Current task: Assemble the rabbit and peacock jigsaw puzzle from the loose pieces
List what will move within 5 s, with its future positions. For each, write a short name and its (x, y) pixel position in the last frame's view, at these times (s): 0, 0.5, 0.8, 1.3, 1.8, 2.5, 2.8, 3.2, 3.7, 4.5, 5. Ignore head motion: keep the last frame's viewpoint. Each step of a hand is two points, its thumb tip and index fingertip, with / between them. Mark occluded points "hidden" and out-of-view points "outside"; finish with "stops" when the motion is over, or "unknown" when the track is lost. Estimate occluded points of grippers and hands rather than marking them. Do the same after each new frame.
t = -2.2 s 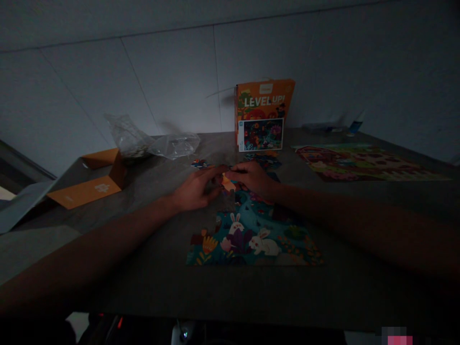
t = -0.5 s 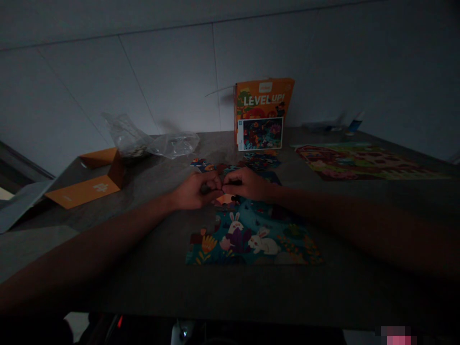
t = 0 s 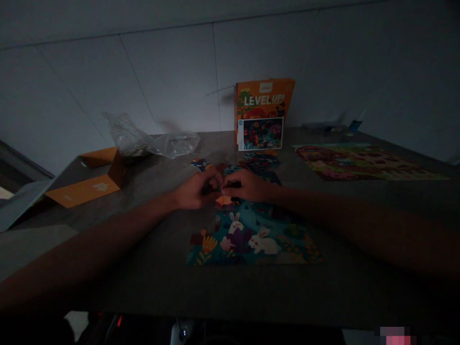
left hand: (220, 195)/(221, 188) (223, 197)/(222, 190) (223, 204)/(223, 193) (223, 207)/(222, 196) (224, 208)/(221, 196) (221, 200)/(221, 195) (221, 200)/(221, 196) (221, 200)/(221, 196) (221, 200)/(220, 196) (223, 200)/(221, 196) (223, 189)/(221, 184)

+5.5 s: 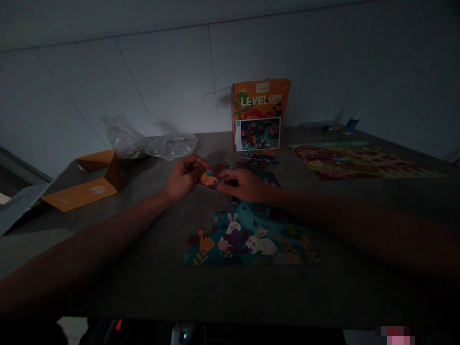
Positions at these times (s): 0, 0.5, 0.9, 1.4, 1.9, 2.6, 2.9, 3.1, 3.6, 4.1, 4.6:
light blue patterned puzzle piece: hidden (230, 172) (230, 172) (230, 172) (227, 174) (221, 178) stops
left hand: (209, 169)/(206, 168) (197, 168)/(195, 163) (210, 181)/(215, 171) (219, 188)/(226, 183) (218, 188)/(223, 182) (217, 187)/(218, 176) (217, 188)/(222, 173) (216, 189)/(223, 174) (217, 188)/(224, 173) (216, 190)/(221, 174) (216, 190)/(219, 176)
right hand: (216, 189)/(215, 185) (219, 222)/(214, 206) (218, 221)/(214, 206) (230, 181)/(226, 167) (229, 182)/(226, 173) (226, 185)/(222, 177) (228, 186)/(219, 179) (227, 187)/(219, 182) (227, 187)/(219, 183) (226, 187)/(217, 176) (228, 187)/(213, 170)

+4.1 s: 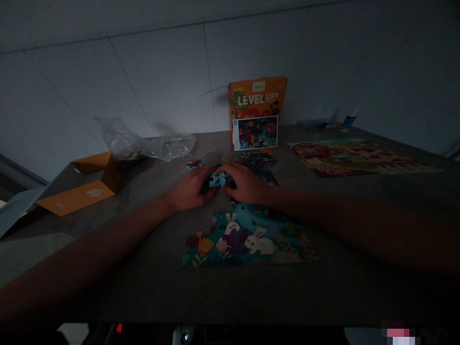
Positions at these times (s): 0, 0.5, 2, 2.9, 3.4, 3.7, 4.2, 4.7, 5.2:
left hand: (215, 190)/(219, 174) (215, 190)/(217, 176) (203, 180)/(206, 177) (208, 183)/(213, 180) (208, 183)/(214, 178) (208, 183)/(215, 179) (212, 183)/(216, 162) (211, 181)/(219, 167) (220, 189)/(220, 178)
right hand: (225, 187)/(215, 176) (226, 187)/(211, 171) (226, 181)/(226, 176) (225, 181)/(226, 177) (235, 173)/(237, 163) (238, 172)/(231, 167) (228, 175)/(215, 171) (227, 180)/(218, 183) (227, 182)/(217, 177)

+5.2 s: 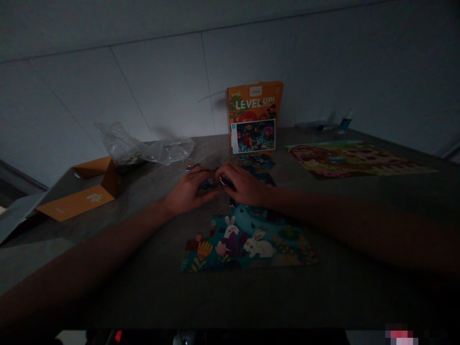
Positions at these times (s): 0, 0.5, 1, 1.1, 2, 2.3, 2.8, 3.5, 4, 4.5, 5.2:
left hand: (220, 192)/(219, 182) (217, 193)/(225, 186) (216, 193)/(222, 194) (217, 194)/(222, 194) (217, 188)/(214, 181) (219, 191)/(215, 187) (216, 190)/(215, 181) (211, 189)/(215, 179) (214, 187)/(209, 182) (212, 187)/(216, 167) (213, 188)/(218, 184)
right hand: (226, 185)/(216, 181) (231, 180)/(228, 172) (229, 181)/(228, 178) (229, 181)/(228, 178) (222, 181)/(215, 183) (223, 185)/(216, 190) (223, 189)/(209, 173) (222, 190)/(211, 174) (220, 190)/(208, 171) (218, 186)/(212, 169) (217, 184)/(214, 173)

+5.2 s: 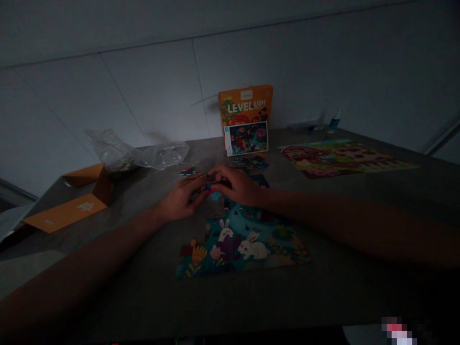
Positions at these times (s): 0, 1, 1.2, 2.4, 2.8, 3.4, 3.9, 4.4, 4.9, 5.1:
left hand: (207, 192)/(212, 187) (207, 194)/(206, 195) (207, 194)/(206, 194) (192, 178)/(196, 177) (198, 185)/(199, 181) (212, 195)/(217, 191) stops
right hand: (212, 187)/(208, 176) (212, 191)/(209, 186) (213, 191)/(209, 186) (234, 171)/(227, 166) (232, 173)/(232, 173) (227, 185)/(222, 176) (232, 185)/(223, 178) (231, 185)/(222, 178) (230, 185)/(217, 184) (230, 186)/(216, 186)

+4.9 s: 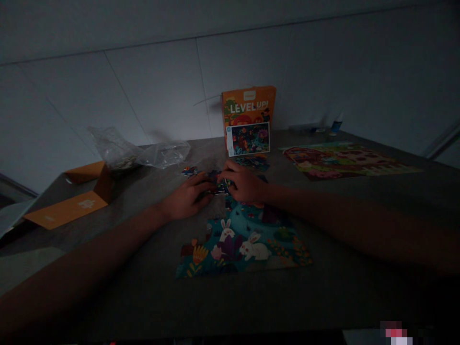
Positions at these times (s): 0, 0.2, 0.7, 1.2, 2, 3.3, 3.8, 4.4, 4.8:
dark blue puzzle piece: (224, 182) (223, 182) (223, 185) (217, 186) stops
left hand: (212, 195)/(219, 192) (212, 195)/(219, 192) (212, 195)/(218, 192) (212, 195)/(217, 178) stops
right hand: (231, 185)/(218, 184) (231, 186)/(218, 186) (230, 185)/(217, 185) (219, 186)/(211, 172) (221, 187)/(211, 178) stops

